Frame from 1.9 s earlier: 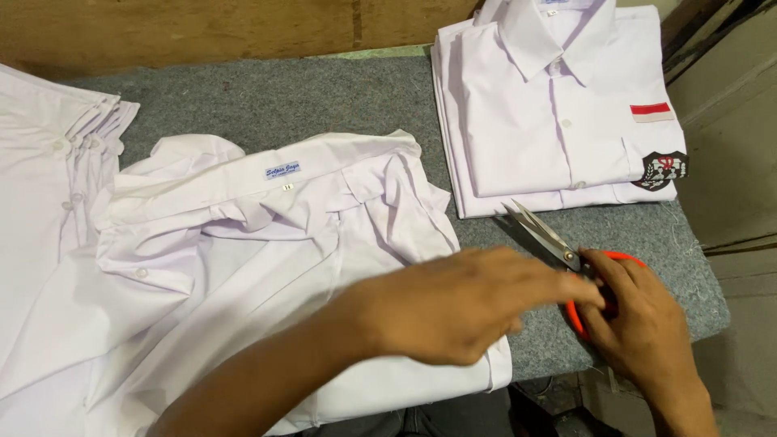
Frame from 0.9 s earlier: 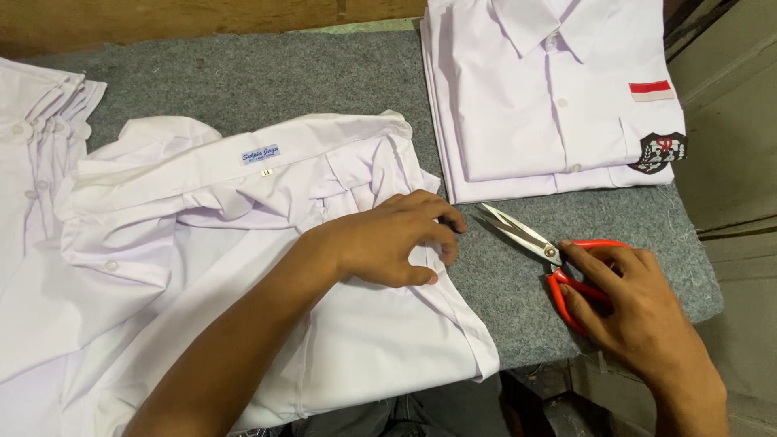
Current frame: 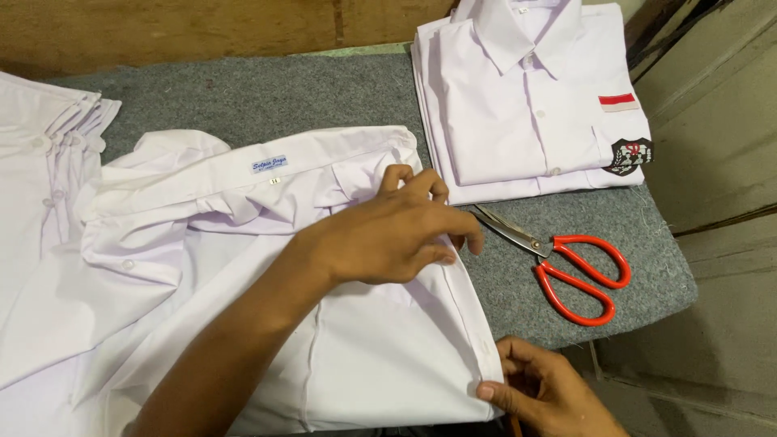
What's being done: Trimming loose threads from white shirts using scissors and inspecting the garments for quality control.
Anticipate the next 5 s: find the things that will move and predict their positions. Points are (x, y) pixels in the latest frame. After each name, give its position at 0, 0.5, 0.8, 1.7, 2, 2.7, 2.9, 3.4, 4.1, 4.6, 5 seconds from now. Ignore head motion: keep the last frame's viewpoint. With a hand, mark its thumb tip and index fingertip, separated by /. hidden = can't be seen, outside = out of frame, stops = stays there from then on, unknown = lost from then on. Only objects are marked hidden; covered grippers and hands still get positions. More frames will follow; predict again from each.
unbuttoned white short-sleeved shirt: (297, 291) (314, 299) (304, 310) (295, 224) (330, 247) (341, 246) (328, 245) (260, 290) (274, 230) (288, 237) (290, 265)
left hand: (453, 262)/(470, 257) (419, 203)/(437, 150) (138, 199)/(111, 160) outside outside outside/(205, 434) outside outside outside outside outside
right hand: (479, 392)/(483, 377) (496, 414)/(505, 413) (528, 356)/(530, 339) outside (380, 24)/outside (163, 162)/(189, 141) (181, 149)/(175, 136) (188, 269)/(182, 284) (127, 190)/(116, 182) (153, 178)/(158, 180) (296, 175)/(303, 186)

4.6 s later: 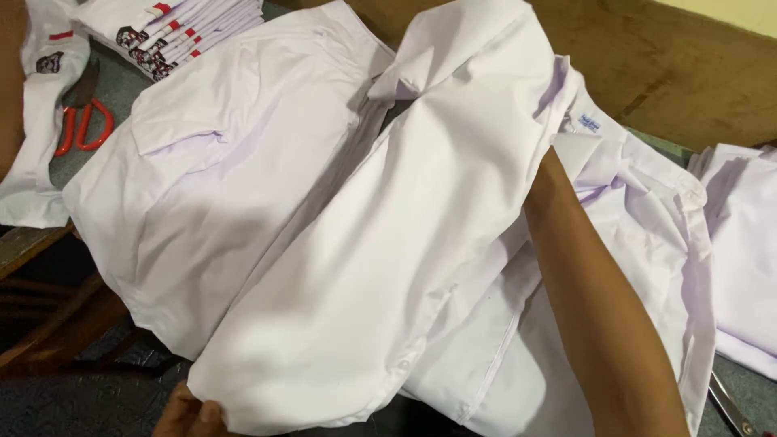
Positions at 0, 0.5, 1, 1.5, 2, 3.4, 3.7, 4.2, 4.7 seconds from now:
unbuttoned white short-sleeved shirt: (474, 249) (480, 276) (465, 284) (448, 285) (475, 286) (485, 263) (494, 266) (483, 240) (493, 259)
left hand: (209, 401)/(212, 391) (318, 418)/(315, 390) (237, 347)/(199, 289) (221, 309)/(203, 286) (283, 340)/(272, 303) outside/(271, 415) (372, 189)/(353, 143) (338, 84)/(342, 72) (460, 145)/(479, 98)
right hand: (434, 149)/(435, 152) (539, 209)/(538, 220) (535, 305)/(529, 264) (496, 307)/(490, 301) outside (584, 99)/(590, 119) (554, 120)/(567, 115) (584, 126)/(606, 110) (627, 127)/(632, 118)

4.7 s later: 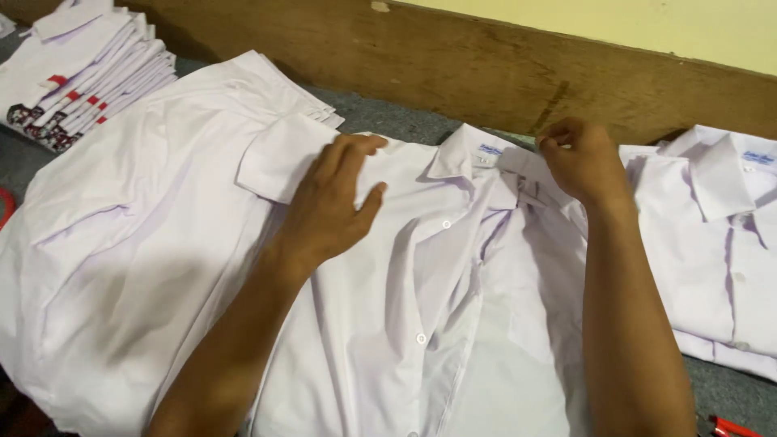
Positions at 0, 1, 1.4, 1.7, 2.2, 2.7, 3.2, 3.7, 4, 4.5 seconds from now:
unbuttoned white short-sleeved shirt: (437, 291) (473, 266) (489, 247) (491, 238) (496, 236) (496, 235) (489, 273) (462, 253) (454, 293) (460, 285)
left hand: (378, 189)/(386, 144) (397, 88)/(397, 107) (396, 67)/(409, 84) (404, 66)/(418, 66) (398, 37)/(416, 46) (452, 69)/(435, 43) (454, 95)/(428, 116) outside/(337, 11) (424, 153)/(425, 149) (412, 144)/(412, 142)
right hand: (540, 143)/(544, 133) (595, 155)/(659, 155) (632, 125)/(680, 127) (647, 119)/(685, 123) (668, 108)/(714, 73) (680, 97)/(727, 62) (629, 173)/(662, 133) (620, 112)/(611, 95) (588, 171)/(576, 155) (577, 177)/(574, 175)

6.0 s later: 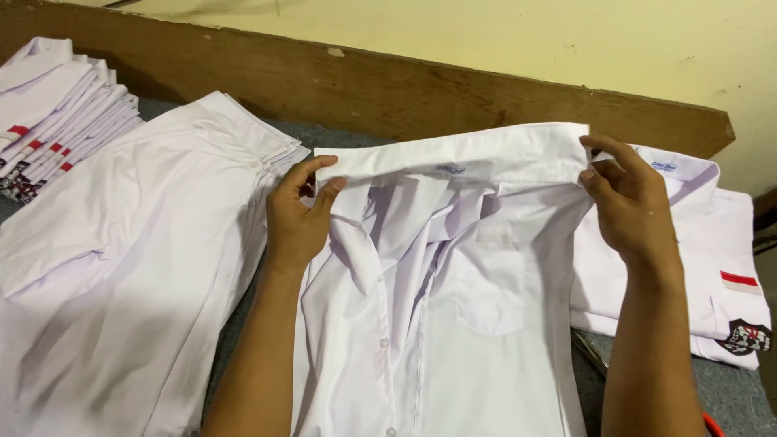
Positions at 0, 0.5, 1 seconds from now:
left hand: (340, 179)/(336, 163) (331, 168)/(317, 180) (346, 177)/(338, 160)
right hand: (585, 173)/(580, 142) (583, 173)/(577, 172) (558, 162)/(563, 173)

